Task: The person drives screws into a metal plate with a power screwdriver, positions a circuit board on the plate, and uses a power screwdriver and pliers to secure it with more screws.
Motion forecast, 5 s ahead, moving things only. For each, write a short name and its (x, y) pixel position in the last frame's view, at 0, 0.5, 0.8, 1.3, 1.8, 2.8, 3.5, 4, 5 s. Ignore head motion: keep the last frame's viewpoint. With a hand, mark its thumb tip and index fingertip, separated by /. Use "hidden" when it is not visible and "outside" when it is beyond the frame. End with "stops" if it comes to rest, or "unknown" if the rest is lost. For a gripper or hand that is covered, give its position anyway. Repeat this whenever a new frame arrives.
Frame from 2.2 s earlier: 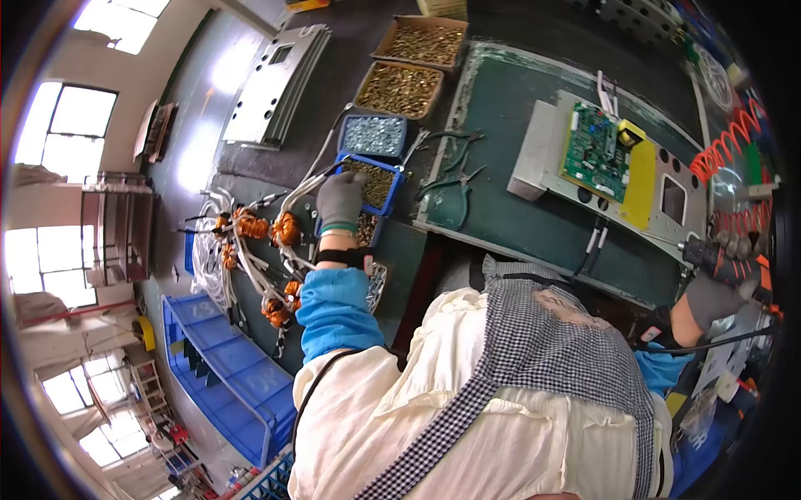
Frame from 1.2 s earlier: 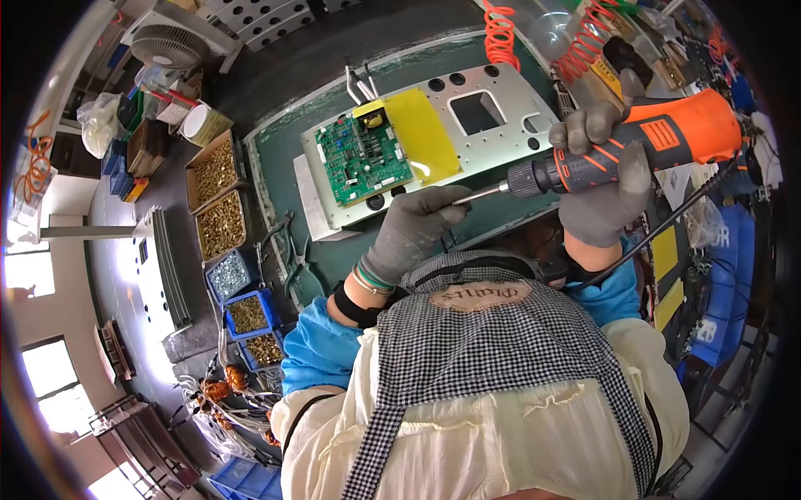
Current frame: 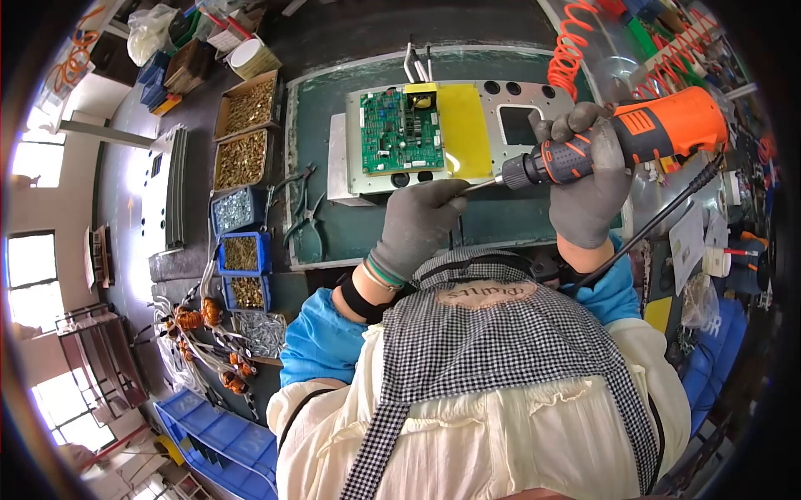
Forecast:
orange and black electric screwdriver: (613, 141) (615, 160) (608, 165) (607, 162) (609, 153) (628, 124) (665, 216) (667, 252) (641, 181)
green-handled needle-nose pliers: (307, 220) (307, 220) (307, 220) (307, 220) (307, 220) (260, 238) (390, 206) (409, 197) (417, 185)
left hand: (459, 201)/(459, 186) (457, 195)/(458, 185) (452, 199)/(454, 191) (449, 193)/(451, 179) (457, 196)/(452, 168) (255, 279)/(250, 245) (373, 247)/(376, 200) (398, 231)/(395, 182) (390, 216)/(398, 179)
right hand: (596, 132)/(581, 121) (591, 143)/(582, 130) (590, 148)/(579, 141) (595, 138)/(582, 131) (596, 136)/(583, 134) (643, 98)/(631, 79) (685, 200)/(684, 176) (683, 240)/(687, 214) (631, 166)/(619, 153)

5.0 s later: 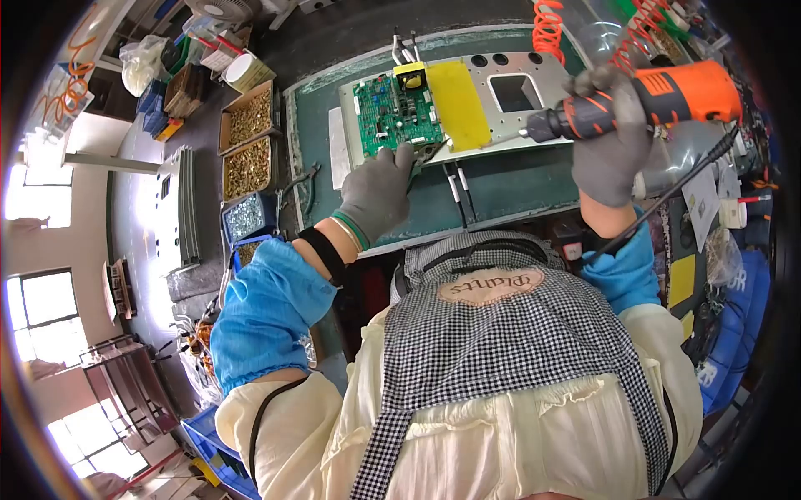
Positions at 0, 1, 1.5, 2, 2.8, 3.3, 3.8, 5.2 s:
orange and black electric screwdriver: (632, 104) (416, 42) (449, 24) (643, 18) (637, 197) (629, 168) hidden hidden
green-handled needle-nose pliers: (419, 164) (421, 157) (424, 155) (339, 229) (308, 194) stops
left hand: (396, 195)/(399, 158) (397, 190)/(399, 160) (399, 186)/(399, 155) (339, 263)/(318, 217) (294, 212)/(274, 206) (254, 288)/(247, 291) (290, 328)/(282, 327) (374, 160)/(392, 150)
right hand: (618, 90)/(603, 81) (373, 105)/(373, 64) (403, 93)/(379, 27) (662, 12)/outside (646, 177)/(640, 167) (619, 109)/(614, 100) (588, 112)/(589, 103) (580, 27)/outside

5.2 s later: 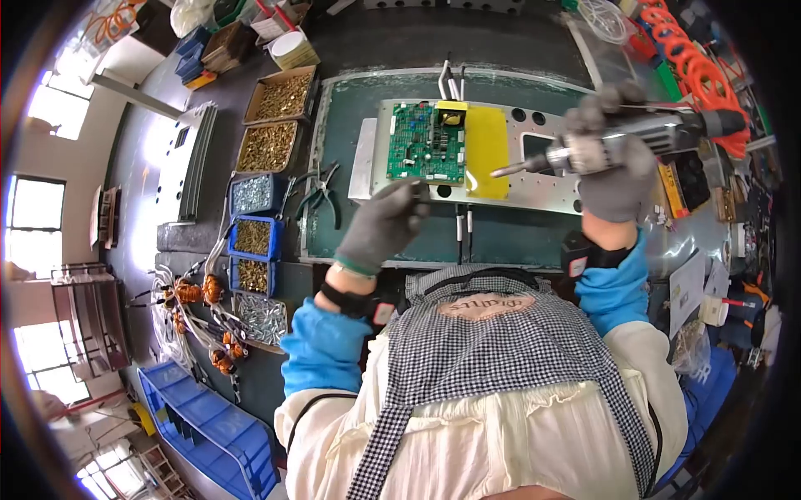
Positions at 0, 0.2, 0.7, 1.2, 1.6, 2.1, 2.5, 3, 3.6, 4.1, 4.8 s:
silver pneumatic screwdriver: (613, 144) (615, 158) (629, 164) (620, 160) (608, 146) (578, 69) (553, 53) (589, 49) (611, 103) (627, 90) (616, 73)
left hand: (399, 188)/(417, 182) (461, 182)/(471, 188) (473, 182)/(482, 178) (493, 196)/(498, 189) (489, 185)/(492, 178) (479, 173)/(483, 167) (481, 161)/(488, 164) (491, 153)/(494, 151) (511, 173)/(506, 161) (496, 184)/(490, 173) (490, 186)/(485, 176)
right hand: (628, 145)/(625, 86) (591, 157)/(597, 103) (618, 158)/(624, 117) (601, 155)/(603, 117) (590, 134)/(594, 104) (545, 65)/(560, 46) (521, 58)/(529, 45) (558, 43)/(558, 28) (588, 94)/(592, 71) (596, 81)/(609, 73) (585, 66)/(597, 56)

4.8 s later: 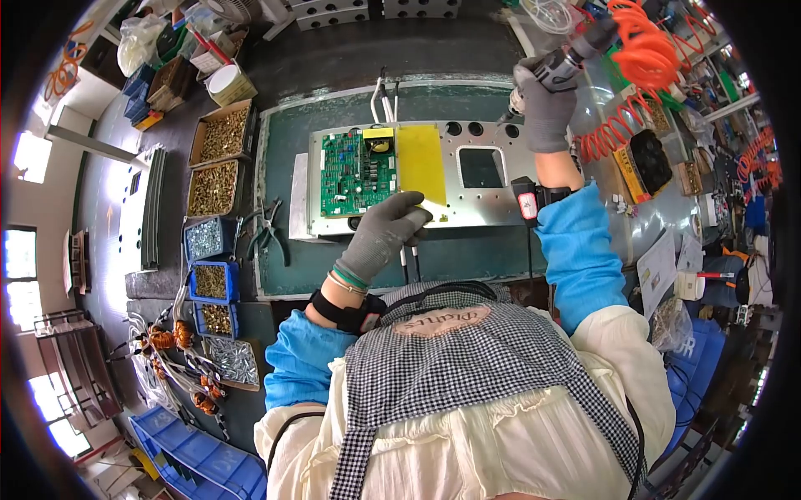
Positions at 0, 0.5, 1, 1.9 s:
silver pneumatic screwdriver: (553, 71) (503, 64) (498, 53) hidden
left hand: (423, 214)/(420, 200) (409, 229)/(411, 214) (358, 247)/(365, 236) (287, 330)/(305, 314)
right hand: (517, 69)/(531, 56) (464, 70)/(479, 49) (460, 60)/(473, 38) (578, 139)/(575, 135)

